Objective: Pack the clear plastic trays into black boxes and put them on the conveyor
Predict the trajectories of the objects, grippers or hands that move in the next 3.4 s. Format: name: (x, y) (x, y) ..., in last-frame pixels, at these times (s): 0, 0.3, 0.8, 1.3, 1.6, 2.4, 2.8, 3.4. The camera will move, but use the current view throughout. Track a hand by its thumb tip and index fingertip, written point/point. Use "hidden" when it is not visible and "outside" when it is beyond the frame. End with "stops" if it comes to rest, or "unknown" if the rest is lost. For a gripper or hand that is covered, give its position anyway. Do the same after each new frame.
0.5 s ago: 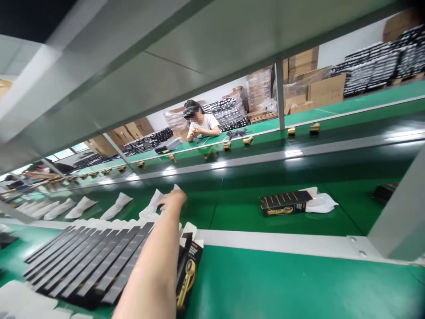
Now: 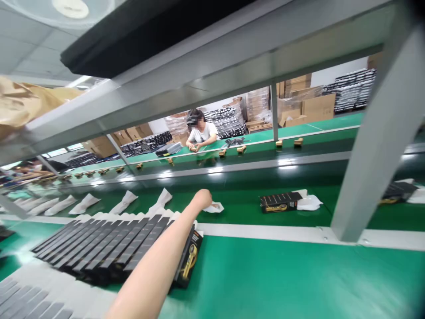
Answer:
white-wrapped item: (212, 206) (268, 265) outside outside outside outside outside hidden
black box with gold print: (168, 253) (168, 253) (168, 253) (168, 253) (168, 253) (168, 253) (178, 240) outside
left hand: (219, 198)/(216, 194) (255, 269)/(263, 267) outside/(303, 310) outside/(315, 315) outside (248, 310)/(233, 271) (185, 260)/(171, 249) outside

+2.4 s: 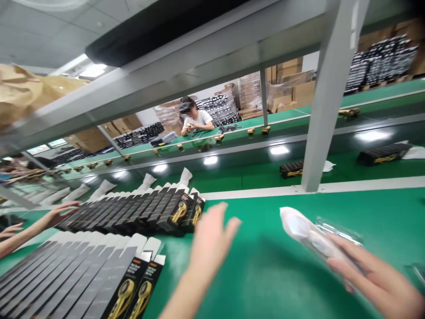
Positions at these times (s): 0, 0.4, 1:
white-wrapped item: (319, 245) (323, 242) (341, 259)
clear plastic tray: (329, 248) (331, 244) (351, 256)
black box with gold print: (179, 207) (184, 200) (277, 251)
left hand: (236, 225)/(226, 211) (191, 211)/(180, 206) (276, 267)/(267, 241)
right hand: (330, 264)/(318, 239) (341, 255)/(328, 237) (356, 258)/(334, 252)

